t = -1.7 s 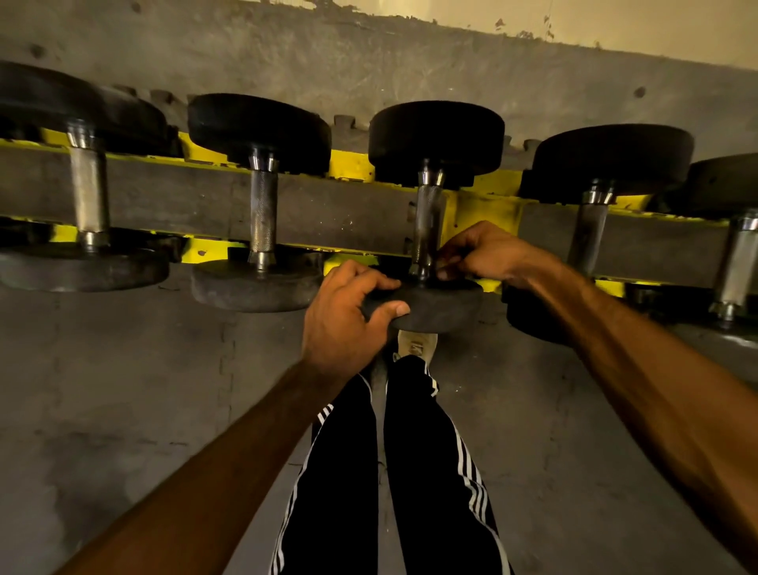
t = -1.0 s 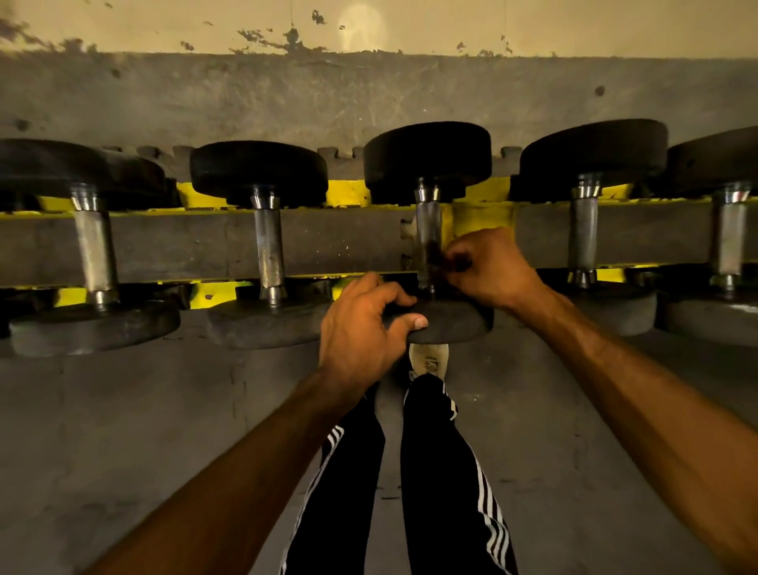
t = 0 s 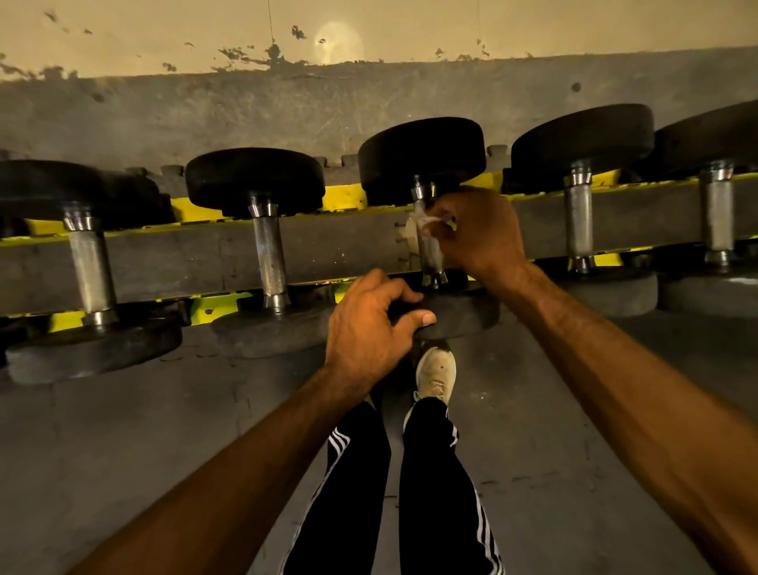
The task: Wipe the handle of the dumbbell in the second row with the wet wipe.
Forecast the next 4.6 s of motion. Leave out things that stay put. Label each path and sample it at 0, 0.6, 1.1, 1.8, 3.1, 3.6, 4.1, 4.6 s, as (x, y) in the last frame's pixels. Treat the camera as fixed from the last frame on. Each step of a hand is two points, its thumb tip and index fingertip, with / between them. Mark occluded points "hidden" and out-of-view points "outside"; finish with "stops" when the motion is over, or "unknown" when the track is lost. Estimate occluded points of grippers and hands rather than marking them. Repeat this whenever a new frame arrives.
crumpled white wet wipe: (431, 226) (437, 266) (412, 237) (408, 238) (440, 259) (439, 224) stops
right hand: (430, 217)/(435, 217) (444, 269)/(442, 270) (424, 243)/(433, 246) (414, 222)/(422, 223) (452, 261)/(435, 249) (440, 226)/(438, 214) (436, 229)/(434, 215) (443, 237)/(438, 223)

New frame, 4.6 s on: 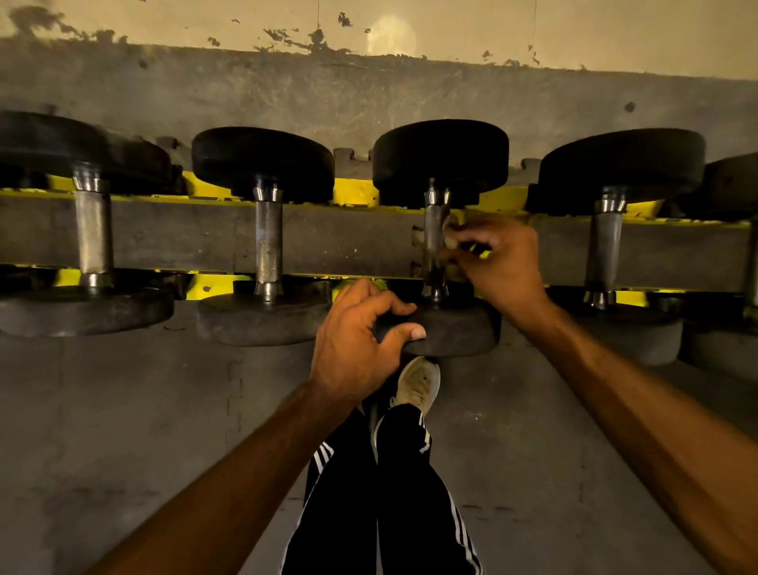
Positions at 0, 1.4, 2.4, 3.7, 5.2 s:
crumpled white wet wipe: (450, 237) (417, 268) (443, 198) (416, 204) (414, 237)
right hand: (450, 247)/(446, 231) (427, 268)/(418, 272) (444, 196)/(448, 187) (429, 238)/(422, 230) (432, 261)/(429, 262)

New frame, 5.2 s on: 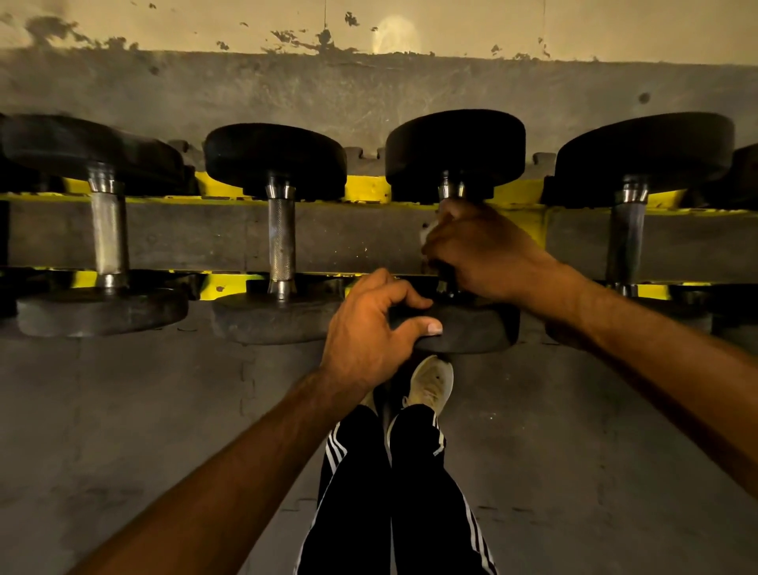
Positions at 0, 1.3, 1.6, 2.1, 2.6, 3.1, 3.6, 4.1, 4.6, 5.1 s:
crumpled white wet wipe: (428, 234) (418, 241) (461, 213) (464, 244) (429, 253) (443, 264) (456, 275) (469, 285) (470, 275) (435, 238)
right hand: (447, 257)/(443, 258) (437, 241)/(432, 244) (466, 215)/(469, 210) (464, 247)/(459, 234) (450, 270)/(442, 273) (423, 273)/(413, 269) (414, 266)/(414, 267) (481, 289)/(472, 283) (470, 283)/(461, 269) (452, 249)/(442, 248)

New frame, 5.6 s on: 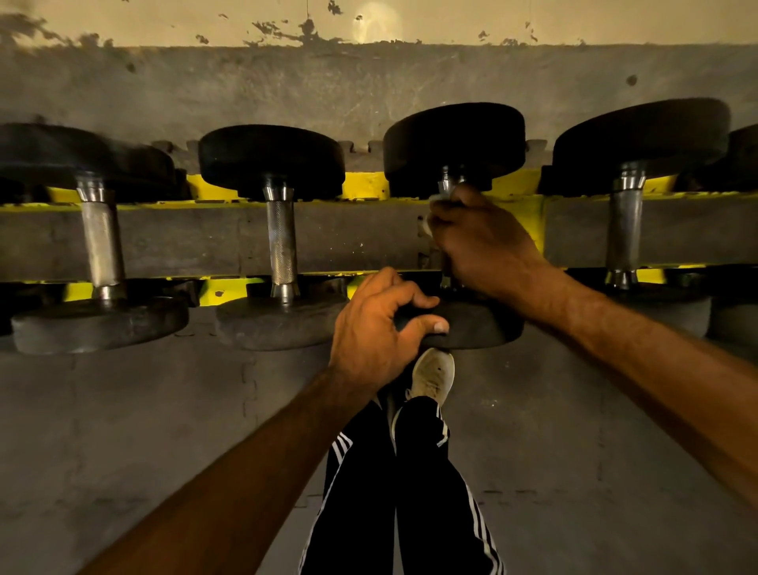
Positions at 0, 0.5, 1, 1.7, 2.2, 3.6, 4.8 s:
crumpled white wet wipe: (431, 219) (442, 210) (454, 199) (509, 263) (709, 269) (632, 272) hidden
left hand: (446, 317)/(434, 303) (445, 315)/(431, 303) (448, 315)/(434, 299) (462, 301)/(452, 260) (700, 286)/(706, 245) (664, 317)/(648, 295) (654, 318)/(641, 300)
right hand: (448, 238)/(441, 224) (467, 185)/(444, 187) (464, 205)/(456, 189) (525, 263)/(530, 228) (705, 278)/(692, 249) (642, 273)/(627, 266) (625, 260)/(607, 258)

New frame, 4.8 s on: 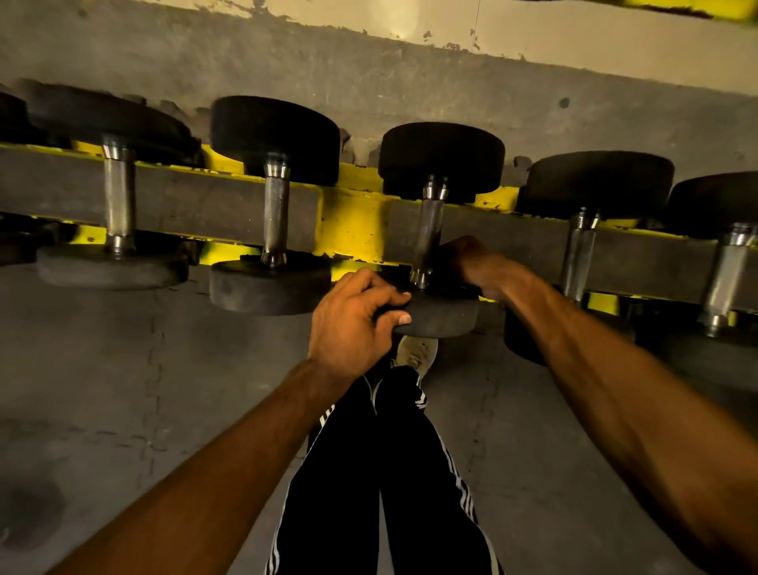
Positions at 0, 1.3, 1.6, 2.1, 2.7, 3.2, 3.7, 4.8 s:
crumpled white wet wipe: hidden (421, 273) (416, 271) (439, 258) (417, 213) (401, 252) (431, 261) hidden
right hand: (437, 265)/(429, 262) (420, 271)/(425, 268) (413, 263)/(423, 265) (446, 266)/(442, 259) (416, 217)/(424, 224) (402, 243)/(411, 241) (435, 257)/(433, 263) (443, 235)/(428, 223)

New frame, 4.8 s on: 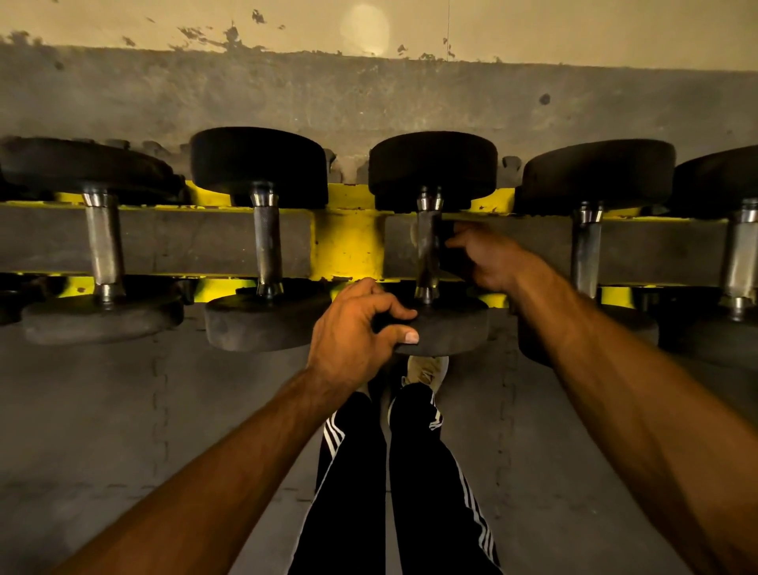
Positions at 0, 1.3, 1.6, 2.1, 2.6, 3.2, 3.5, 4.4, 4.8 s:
crumpled white wet wipe: hidden hidden (402, 251) (425, 227) (448, 202) (416, 247) (402, 267) (415, 227) (442, 237)
left hand: (419, 333)/(413, 311) (416, 330)/(413, 310) (415, 331)/(410, 312) (416, 331)/(409, 316) (416, 331)/(411, 314) (415, 330)/(411, 313) (409, 334)/(409, 309) (403, 343)/(409, 314) (403, 339)/(407, 317)
right hand: (442, 246)/(424, 235) (394, 229)/(395, 219) (405, 248)/(412, 249) (439, 224)/(427, 241) (447, 204)/(451, 195) (395, 225)/(390, 207) (406, 258)/(407, 254) (427, 228)/(421, 220) (440, 237)/(436, 222)

